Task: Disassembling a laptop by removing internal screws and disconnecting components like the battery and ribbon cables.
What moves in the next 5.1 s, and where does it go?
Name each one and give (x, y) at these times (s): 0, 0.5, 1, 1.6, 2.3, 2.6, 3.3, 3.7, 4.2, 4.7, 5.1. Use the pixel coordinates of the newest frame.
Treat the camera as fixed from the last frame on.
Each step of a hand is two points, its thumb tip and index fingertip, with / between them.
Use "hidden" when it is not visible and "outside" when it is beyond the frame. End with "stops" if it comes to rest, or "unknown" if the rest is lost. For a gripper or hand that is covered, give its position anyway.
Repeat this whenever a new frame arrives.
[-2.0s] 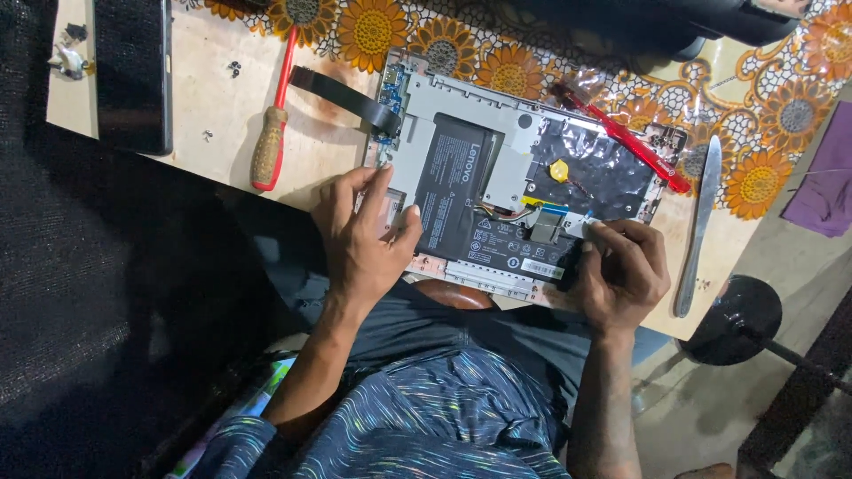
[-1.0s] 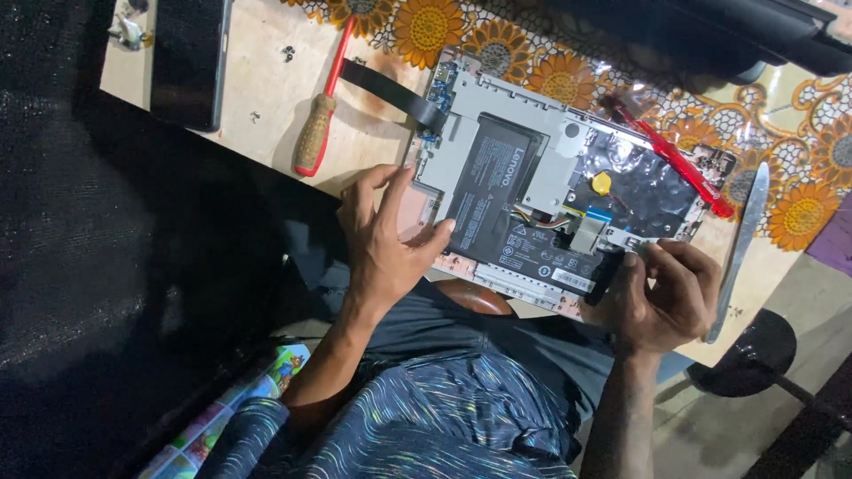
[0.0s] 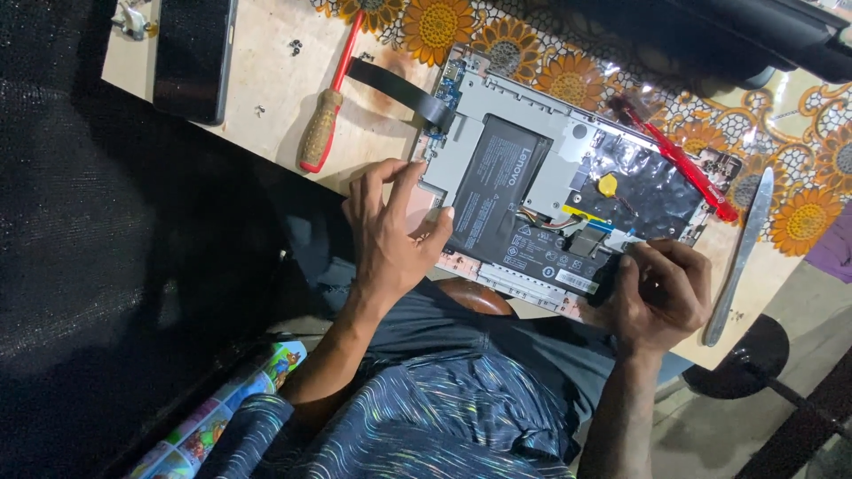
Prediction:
grey ribbon cable with blue tip: (587, 239) (587, 239) (587, 239) (587, 239) (587, 239) (587, 239) (587, 239) (587, 239) (587, 239) (587, 239) (594, 257)
left hand: (445, 216)/(427, 163) (445, 214)/(430, 162) (510, 170)/(511, 108) (544, 161)/(526, 117) (510, 122)/(531, 102) (500, 127)/(521, 110) (532, 195)/(538, 140) (524, 193)/(528, 132) (520, 189)/(558, 142) (576, 227)/(546, 139) (565, 244)/(551, 137)
right hand: (626, 256)/(642, 246) (628, 252)/(641, 247) (637, 256)/(650, 243) (639, 259)/(649, 249) (644, 257)/(654, 257) (639, 259)/(645, 258) (646, 264)/(656, 264) (648, 267)/(659, 264) (636, 266)/(651, 265) (629, 298)/(650, 286) (571, 277)/(614, 251)

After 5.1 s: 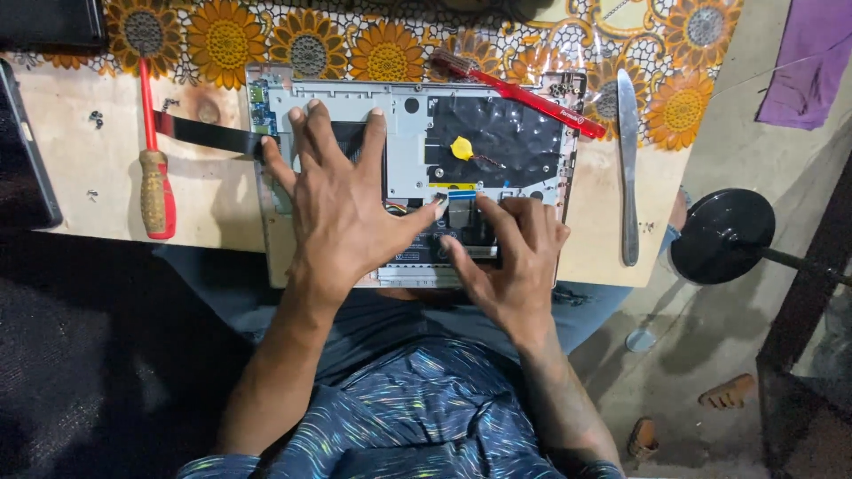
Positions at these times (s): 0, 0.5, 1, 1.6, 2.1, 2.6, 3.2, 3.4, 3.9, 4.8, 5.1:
steel table knife: (628, 168) (628, 168) (628, 168) (628, 168) (628, 168) (628, 168) (628, 168) (628, 168) (624, 174) (569, 180) (565, 180)
left hand: (437, 208)/(374, 111) (439, 209)/(378, 110) (445, 212)/(374, 108) (450, 203)/(373, 111) (457, 197)/(373, 108) (441, 191)/(371, 110) (463, 190)/(375, 114) (464, 201)/(373, 111) stops
right hand: (448, 238)/(476, 198) (469, 260)/(474, 233) (462, 239)/(467, 226) (473, 224)/(474, 215) (497, 203)/(496, 178) (500, 186)/(485, 166) (646, 127)/(642, 116) (621, 179)/(645, 154) (618, 207)/(633, 198) (588, 188)/(559, 181) (586, 199)/(554, 179)

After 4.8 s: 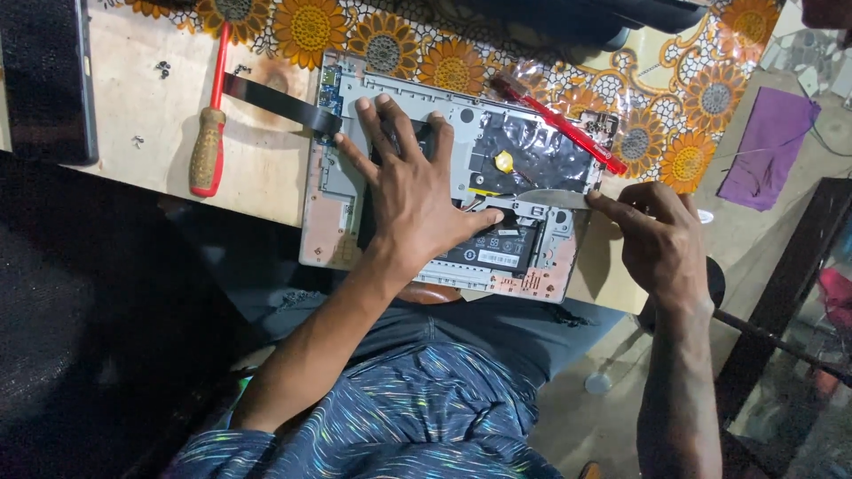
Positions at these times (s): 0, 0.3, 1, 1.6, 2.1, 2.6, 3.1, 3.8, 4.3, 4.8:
steel table knife: (599, 202) (595, 202) (583, 200) (574, 198) (578, 181) (648, 187) (622, 200) (650, 199) stops
left hand: (498, 209)/(438, 114) (497, 209)/(438, 114) (496, 210)/(438, 116) (488, 208)/(435, 117) (489, 215)/(438, 119) (477, 204)/(438, 117) (473, 197)/(434, 119) (454, 188)/(433, 125) (451, 192)/(433, 126) (458, 190)/(435, 124)
right hand: (614, 212)/(590, 202) (609, 222)/(585, 200) (614, 217)/(578, 194) (612, 210)/(575, 190) (604, 193)/(576, 171) (647, 202)/(652, 176) (627, 222)/(638, 202) (535, 255)/(565, 222) (541, 255)/(554, 232) (554, 253)/(558, 245)

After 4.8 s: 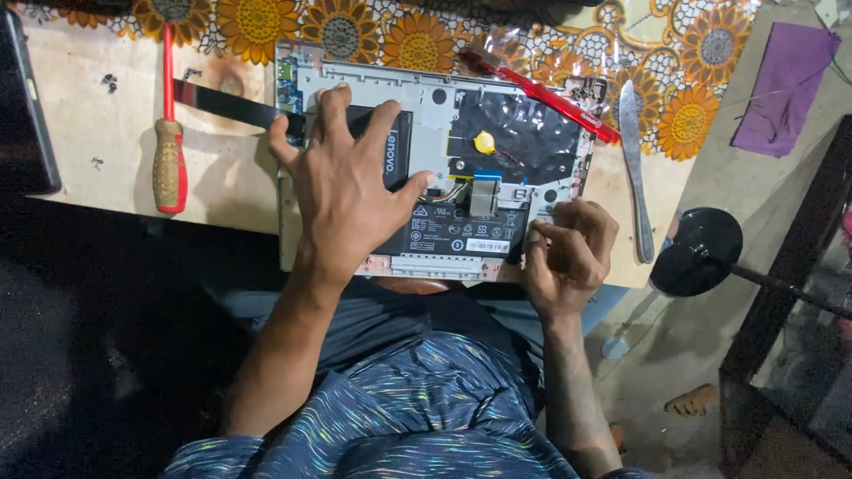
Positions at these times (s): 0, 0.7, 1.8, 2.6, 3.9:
grey metal laptop bracket plate: (430, 142) (435, 139) (395, 147) (406, 146) (414, 164)
long black ribbon cable: (229, 106) (229, 106) (229, 106) (229, 106) (373, 123)
left hand: (425, 175)/(392, 105) (435, 161)/(386, 85) (414, 167)/(384, 111) (366, 174)/(360, 146) (313, 173)/(271, 116)
right hand: (531, 237)/(534, 228) (569, 242)/(587, 209) (541, 224)/(531, 217) (539, 224)/(533, 221) (539, 232)/(531, 226)

